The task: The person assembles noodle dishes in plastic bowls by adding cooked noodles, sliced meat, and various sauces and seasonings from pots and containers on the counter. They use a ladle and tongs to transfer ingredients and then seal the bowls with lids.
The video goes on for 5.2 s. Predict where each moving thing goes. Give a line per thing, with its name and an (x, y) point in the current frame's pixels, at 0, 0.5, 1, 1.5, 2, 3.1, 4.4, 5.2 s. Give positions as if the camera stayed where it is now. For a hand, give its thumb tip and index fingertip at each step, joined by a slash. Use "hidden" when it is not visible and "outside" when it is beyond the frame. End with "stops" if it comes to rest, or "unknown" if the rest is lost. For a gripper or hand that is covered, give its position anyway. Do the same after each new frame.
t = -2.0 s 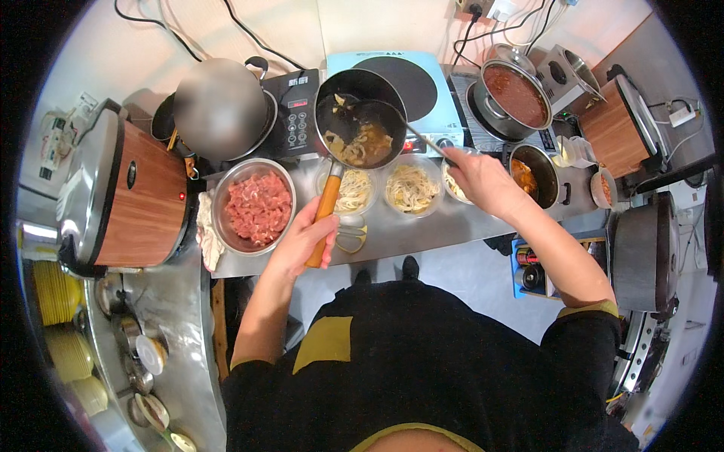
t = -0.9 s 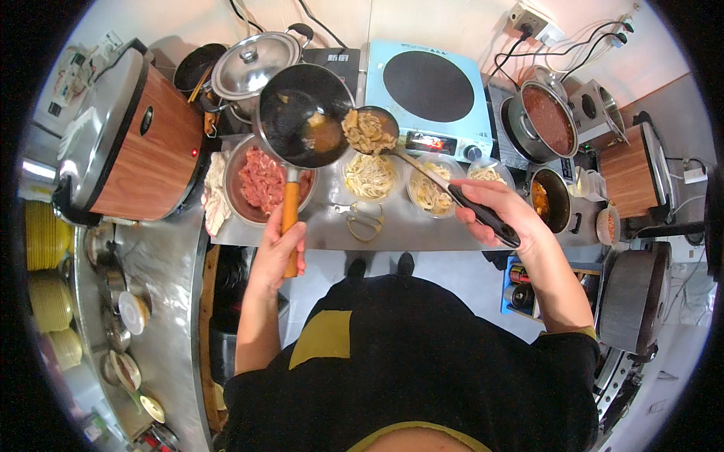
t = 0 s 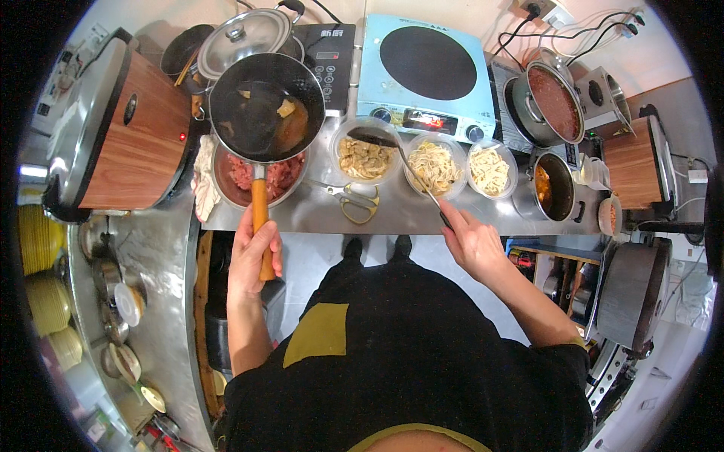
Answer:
saucepan with wooden handle: (266, 110) (355, 84) (425, 49) stops
metal ladle with black handle: (414, 175) (416, 100) (451, 76) (430, 67) stops
clear plastic bowl of noodles: (364, 154) (364, 154) (364, 154) (364, 154) (363, 152) (393, 183) (495, 197) (499, 199)
kitchen scissors with gold handles: (347, 197) (347, 197) (347, 197) (336, 189) (424, 232) (452, 177) (534, 227) (551, 242)
left hand: (273, 223)/(268, 197) (332, 186)/(338, 165) (394, 94)/(409, 97) (324, 79)/(336, 90) (341, 156)/(347, 167) (347, 166)/(369, 169) (467, 166)/(468, 170) (469, 168)/(473, 170)
right hand: (447, 231)/(444, 202) (451, 151)/(449, 122) (487, 81)/(469, 91) (351, 215)/(344, 202) (443, 250)/(438, 232) (468, 191)/(463, 163) (532, 258)/(544, 238) (546, 272)/(557, 253)

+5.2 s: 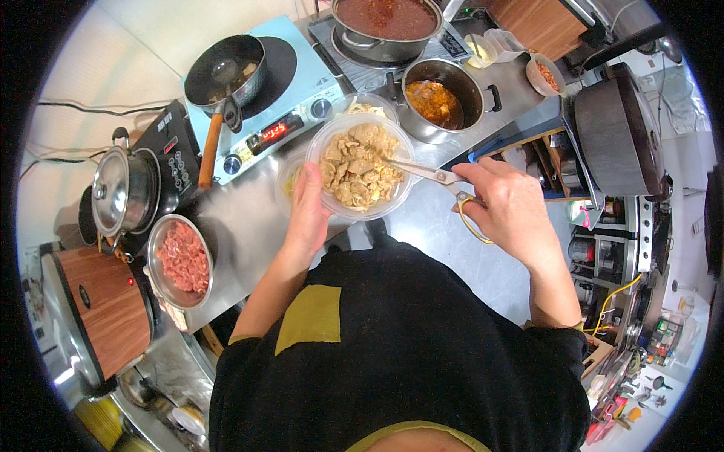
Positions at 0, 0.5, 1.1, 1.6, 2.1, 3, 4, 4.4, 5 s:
metal ladle with black handle: (228, 95) (228, 95) (228, 95) (228, 95) (228, 95) (228, 95) (451, 133) (253, 167) (253, 167)
clear plastic bowl of noodles: (361, 166) (371, 172) (370, 174) (373, 169) (378, 164) (302, 202) (290, 218) (270, 242) (229, 283)
kitchen scissors with gold handles: (442, 177) (436, 162) (435, 149) (454, 177) (416, 190) (391, 166) (398, 168) stops
left hand: (307, 163)/(330, 151) (319, 162)/(342, 153) (319, 163)/(342, 156) (321, 162)/(340, 154) (327, 156)/(345, 150) (249, 215)/(283, 199) (240, 231)/(273, 213) (228, 263)/(253, 240) (207, 318)/(216, 286)
right hand: (468, 207)/(467, 179) (466, 189)/(462, 158) (471, 168)/(467, 153) (481, 204)/(485, 185) (447, 211)/(447, 192) (389, 153)/(386, 141) (473, 173)/(474, 151) (479, 124)/(479, 118) (249, 149)/(250, 149)

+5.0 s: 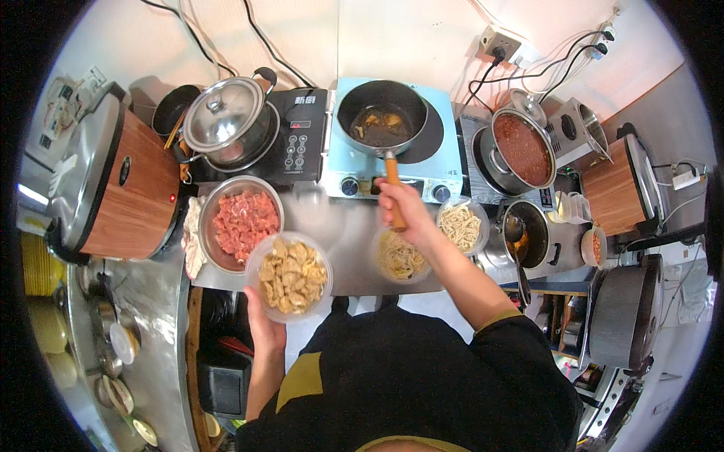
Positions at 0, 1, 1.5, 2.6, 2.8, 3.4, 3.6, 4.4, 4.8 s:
saucepan with wooden handle: (382, 118) (443, 117) (441, 119) (427, 120) (411, 118) (434, 224) (415, 255) (436, 166) (398, 102)
clear plastic bowl of noodles: (290, 276) (376, 163) (381, 167) (349, 181) (323, 218) (297, 232) (282, 217) (264, 237) (282, 268)
left hand: (246, 289)/(268, 268) (340, 165)/(359, 160) (346, 166)/(362, 168) (312, 187)/(333, 180) (284, 228)/(303, 213) (250, 243)/(273, 224) (234, 233)/(259, 212) (220, 258)/(243, 236) (236, 282)/(261, 261)
right hand: (383, 187)/(380, 186) (473, 244)/(473, 224) (476, 242)/(483, 221) (447, 200)/(435, 194) (404, 178)/(396, 177) (462, 324)/(472, 297) (459, 340)/(466, 313) (455, 269)/(448, 253) (363, 132)/(361, 141)

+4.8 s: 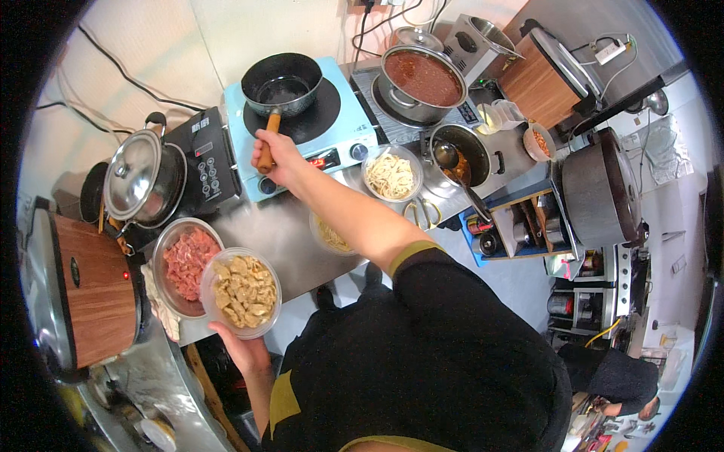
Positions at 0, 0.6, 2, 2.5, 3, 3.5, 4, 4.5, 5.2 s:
saucepan with wooden handle: (281, 86) (120, 140) hidden (68, 186) stops
metal ladle with black handle: (464, 185) (464, 185) (464, 185) (464, 185) (490, 182) (500, 182) (518, 183) (493, 178) (475, 83)
clear plastic bowl of noodles: (242, 292) (247, 328) hidden (300, 277) (341, 202) (382, 186) (416, 167) (426, 149) (385, 127)
left hand: (208, 324)/(221, 294) (228, 365)/(235, 335) (198, 431)/(206, 392) (247, 319)/(269, 273) (296, 234)/(306, 209) (339, 188)/(353, 180) (381, 168)/(387, 163) (388, 140)/(392, 143) (345, 127)/(360, 129)
right hand: (261, 129)/(263, 139) (217, 170)/(204, 176) (87, 350)/(92, 330) (532, 147)/(544, 154) (514, 188)/(504, 194) (523, 187)/(518, 192) (562, 196)/(545, 196) (555, 226)/(538, 194) (502, 107)/(500, 88)

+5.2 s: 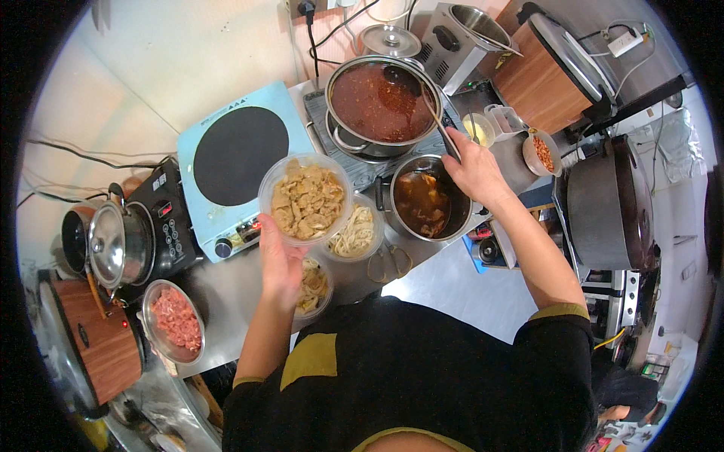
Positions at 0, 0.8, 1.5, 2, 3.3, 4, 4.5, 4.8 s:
metal ladle with black handle: (433, 114) (429, 120) (379, 151) (371, 169) (422, 134) (365, 176) (346, 179) (352, 188)
clear plastic bowl of noodles: (307, 199) (302, 184) (305, 166) (299, 170) (298, 172) (287, 171) (292, 172) (286, 171)
left hand: (260, 215)/(287, 198) (258, 199)/(285, 185) (262, 182)/(283, 170) (252, 184)/(279, 170) (253, 189)/(277, 174) (242, 190)/(265, 175) stops
right hand: (448, 157)/(452, 129) (455, 129)/(446, 131) (451, 176)/(423, 168) (439, 193)/(409, 180) (470, 157)/(450, 147) (413, 234)/(397, 194) (406, 235)/(383, 189) (415, 257)/(399, 209)

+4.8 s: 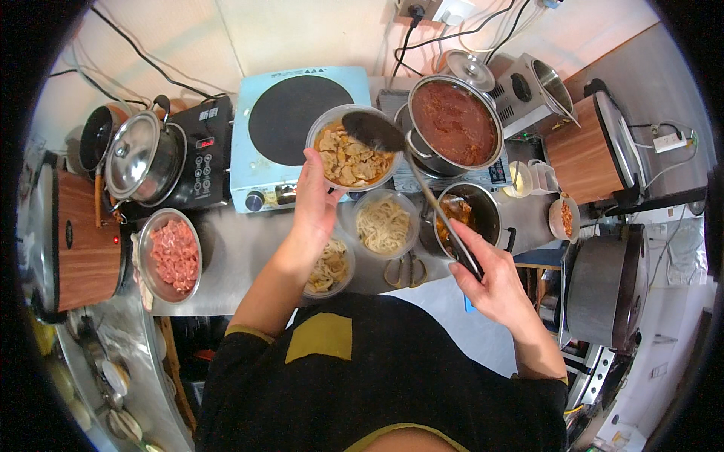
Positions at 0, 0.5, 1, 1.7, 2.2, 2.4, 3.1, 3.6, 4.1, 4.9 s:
metal ladle with black handle: (427, 188) (471, 175) (493, 159) (489, 200) (511, 268) (481, 269) (471, 245) stops
clear plastic bowl of noodles: (353, 150) (358, 150) (359, 155) (389, 165) (370, 184) (353, 192) (425, 201) (493, 202) (500, 197) (530, 181)
small metal spoon: (516, 176) (516, 176) (516, 176) (516, 176) (516, 176) (516, 176) (516, 176) (517, 173) (510, 179) (570, 168)
left hand: (305, 151)/(329, 145) (308, 150)/(332, 143) (310, 153)/(335, 148) (344, 163)/(361, 157) (322, 192)/(342, 177) (300, 204)/(325, 185) (404, 223)/(401, 193) (501, 217)/(473, 196) (507, 211)/(478, 190) (516, 180)/(506, 171)
right hand: (457, 267)/(459, 221) (489, 251)/(489, 211) (496, 187)/(499, 168) (516, 262)/(506, 224) (511, 311)/(511, 285) (487, 284)/(475, 277) (519, 168)/(522, 163) (516, 159)/(516, 157) (509, 159)/(508, 163) (579, 159)/(577, 156)

